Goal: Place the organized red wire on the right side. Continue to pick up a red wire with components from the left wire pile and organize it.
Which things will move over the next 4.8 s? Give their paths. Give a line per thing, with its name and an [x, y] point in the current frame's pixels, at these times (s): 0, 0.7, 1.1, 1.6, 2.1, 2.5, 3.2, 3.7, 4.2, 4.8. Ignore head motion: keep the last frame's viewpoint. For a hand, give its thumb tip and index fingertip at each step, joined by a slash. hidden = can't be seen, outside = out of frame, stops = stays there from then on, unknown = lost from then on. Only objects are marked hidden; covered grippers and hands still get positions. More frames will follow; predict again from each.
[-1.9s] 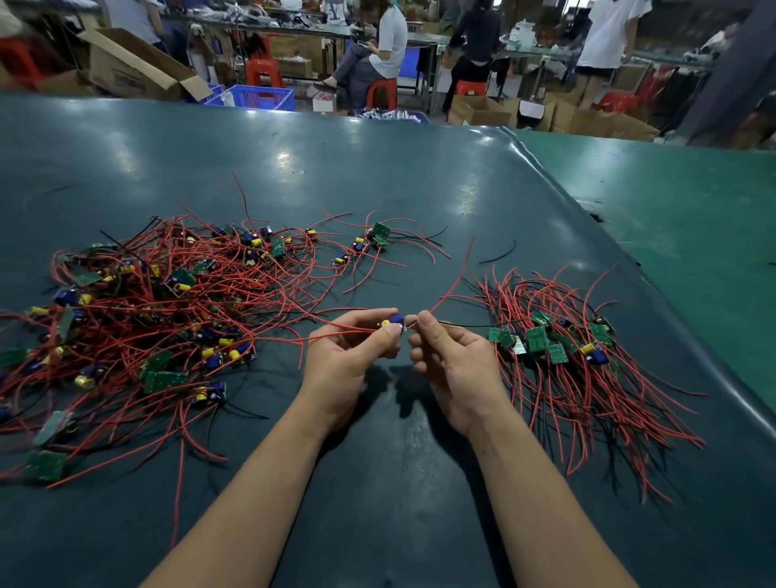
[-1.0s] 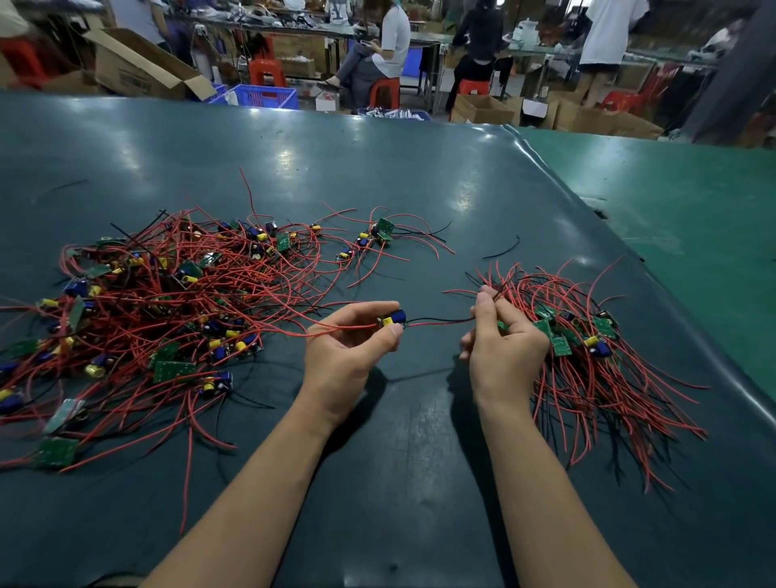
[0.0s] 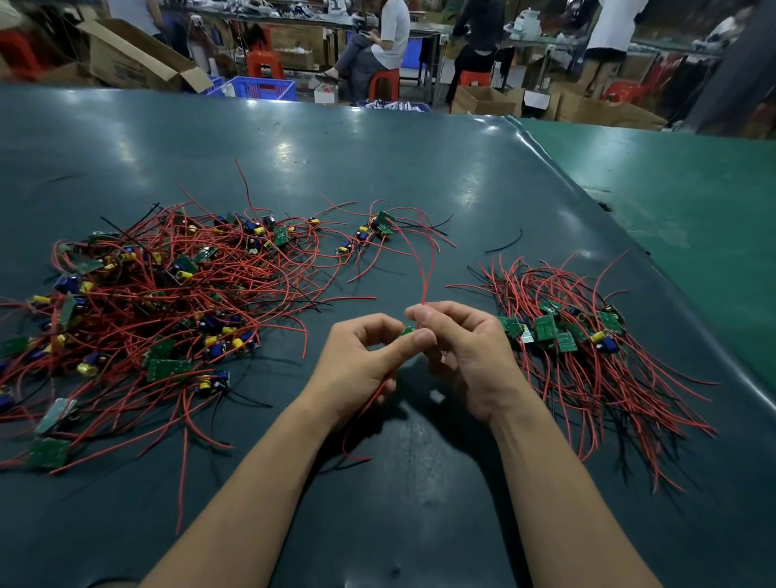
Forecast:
red wire with small circuit board: [410, 330] [420, 350] [421, 349] [401, 309] [452, 298] hidden hidden hidden hidden hidden
left hand: [430, 333]/[415, 345] [426, 357]/[409, 367] [427, 355]/[418, 368] [396, 314]/[410, 309] [378, 310]/[388, 309] [379, 311]/[382, 317] [266, 251]/[233, 260] [230, 287]/[213, 283] [234, 298]/[229, 278] [234, 336]/[242, 321]
right hand: [410, 313]/[408, 320] [470, 289]/[460, 299] [481, 295]/[472, 286] [481, 275]/[465, 291] [441, 297]/[438, 325] [507, 293]/[489, 297] [413, 312]/[405, 333] [412, 315]/[404, 336] stops

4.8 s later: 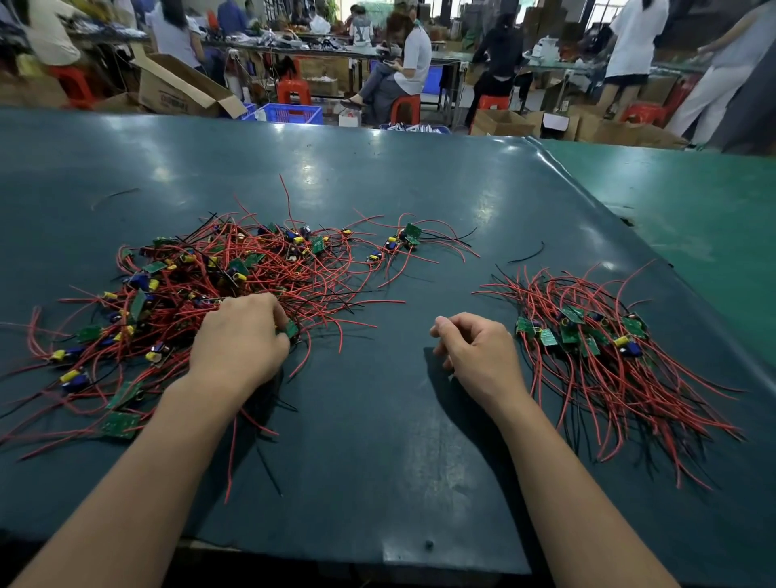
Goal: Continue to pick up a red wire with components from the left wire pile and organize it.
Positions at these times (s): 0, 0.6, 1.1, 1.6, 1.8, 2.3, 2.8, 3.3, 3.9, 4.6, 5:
red wire with small circuit board: [289, 329] [261, 253] [446, 320] [481, 300] [442, 317] [424, 319] [417, 318] [418, 323] [387, 301] [439, 322] [435, 329]
left hand: [279, 330]/[286, 318] [273, 258]/[261, 234] [424, 313]/[433, 322] [426, 316]/[388, 281] [447, 334]/[434, 309] [426, 330]/[421, 324] [413, 325]/[410, 323] [420, 335]/[417, 330] [389, 306]/[381, 304] [444, 334]/[440, 308] [447, 343]/[423, 340]
right hand: [440, 318]/[433, 340] [439, 319]/[433, 341] [445, 302]/[436, 309] [489, 290]/[487, 298] [448, 302]/[453, 312] [447, 303]/[434, 309] [484, 292]/[478, 288] [507, 294]/[500, 274] [475, 310]/[473, 312] [444, 302]/[438, 301] [453, 300]/[451, 311]

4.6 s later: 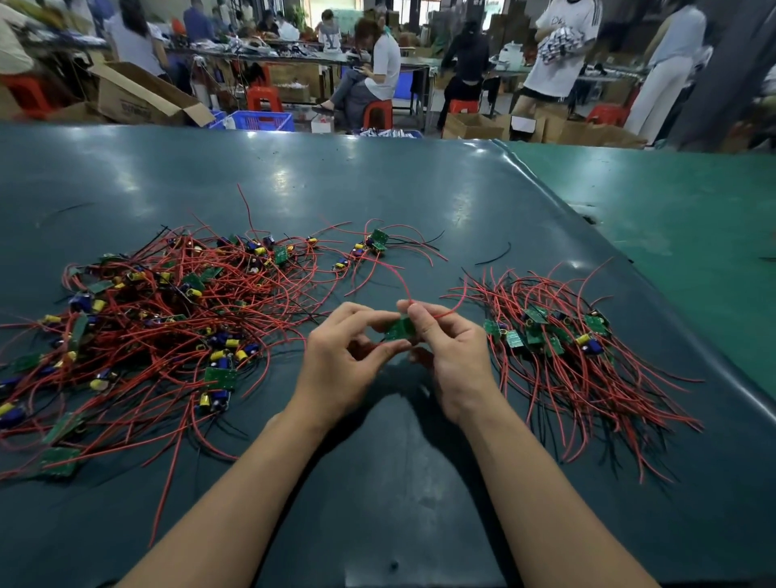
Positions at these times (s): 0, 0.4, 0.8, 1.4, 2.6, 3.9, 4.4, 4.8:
red wire with small circuit board: [401, 330] [399, 338] [400, 345] [399, 349] [397, 346] [356, 308] [344, 315] [373, 332]
left hand: [407, 342]/[401, 316] [410, 351]/[385, 349] [410, 357]/[385, 358] [410, 361]/[387, 360] [399, 355]/[369, 362] [370, 315]/[369, 305] [365, 304]/[369, 326] [371, 300]/[375, 353]
right hand: [405, 310]/[399, 308] [416, 307]/[413, 318] [443, 303]/[438, 304] [475, 302]/[473, 284] [488, 289]/[467, 301] [452, 287]/[438, 297] [345, 351]/[353, 327] [379, 324]/[376, 349]

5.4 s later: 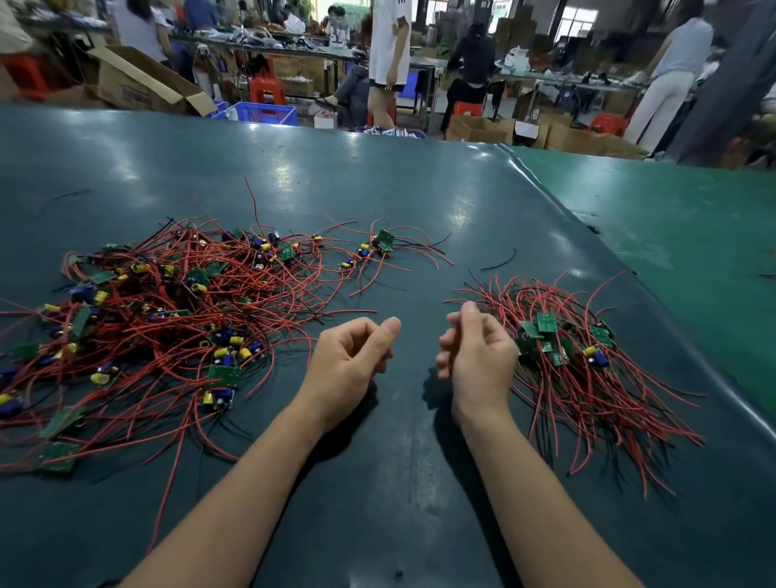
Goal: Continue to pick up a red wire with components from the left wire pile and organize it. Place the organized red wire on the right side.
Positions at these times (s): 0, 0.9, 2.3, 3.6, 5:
red wire with small circuit board: [224, 375] [240, 382] [403, 320] [403, 326] [413, 335]
left hand: [398, 320]/[388, 360] [242, 396]/[249, 374] [385, 315]/[389, 310] [404, 340]/[396, 322] [411, 343]/[403, 330]
right hand: [469, 303]/[451, 323] [434, 315]/[427, 323] [422, 309]/[412, 321] [424, 317]/[412, 325] [502, 303]/[487, 299]

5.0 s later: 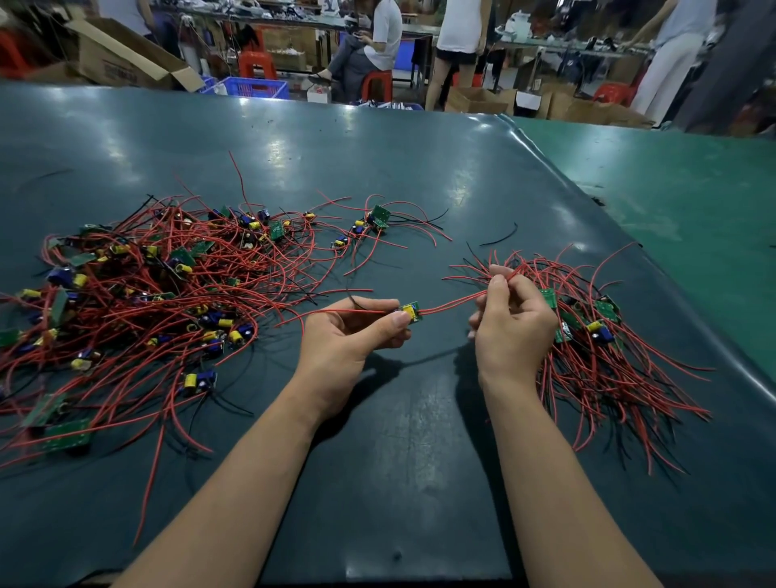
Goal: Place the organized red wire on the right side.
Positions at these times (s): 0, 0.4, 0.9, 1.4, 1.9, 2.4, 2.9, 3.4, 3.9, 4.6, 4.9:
red wire with small circuit board: [410, 313] [410, 312] [407, 306] [356, 263] [393, 300] [391, 331] [391, 338] [377, 350] [377, 347] [376, 354] [375, 354]
left hand: [407, 321]/[400, 308] [407, 319]/[400, 306] [404, 314]/[401, 303] [350, 261]/[342, 252] [436, 295]/[415, 302] [410, 319]/[407, 334] [399, 313]/[406, 316] [406, 331]/[410, 345] [400, 325]/[407, 344] [400, 333]/[404, 352] [408, 337]/[406, 354]
right hand: [503, 278]/[487, 274] [497, 281]/[494, 275] [509, 281]/[505, 272] [428, 304]/[434, 286] [406, 294]/[393, 300] [439, 278]/[431, 279] [399, 300]/[391, 304] [420, 297]/[410, 291] [416, 290]/[416, 304] [420, 295]/[420, 280] [450, 278]/[441, 276]

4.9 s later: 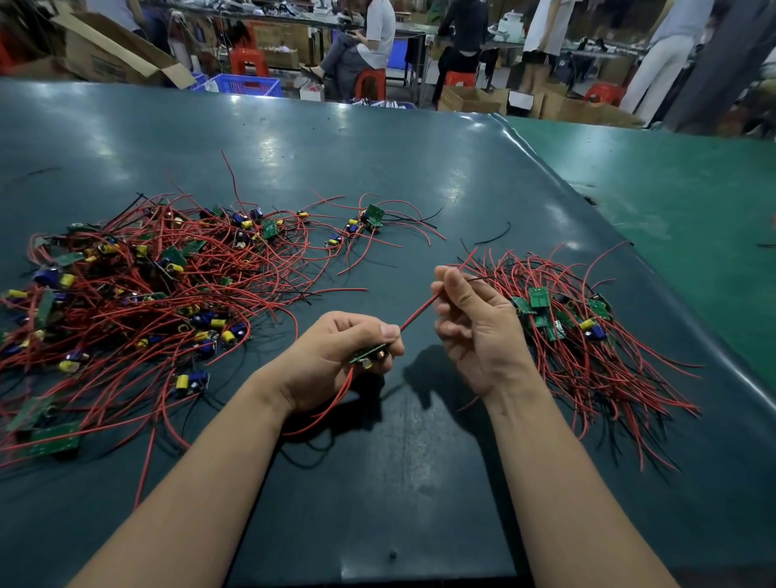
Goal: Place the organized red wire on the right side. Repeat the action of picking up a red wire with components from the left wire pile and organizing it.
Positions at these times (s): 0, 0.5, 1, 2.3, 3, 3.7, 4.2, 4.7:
red wire with small circuit board: [369, 354] [374, 355] [380, 317] [531, 301] stops
red wire with small circuit board: hidden hidden hidden hidden hidden [143, 169] [402, 296] [398, 294]
left hand: [401, 336]/[399, 354] [399, 338]/[404, 358] [384, 293]/[393, 304] [388, 315]/[391, 319] [204, 258]/[199, 256] [183, 165]/[158, 150] [368, 277]/[361, 283] [390, 300]/[392, 306]
right hand: [444, 277]/[435, 275] [444, 277]/[442, 274] [365, 329]/[369, 342] [401, 299]/[397, 328] [413, 292]/[399, 297] [411, 292]/[395, 298] [409, 288]/[395, 294] [406, 284]/[396, 297]

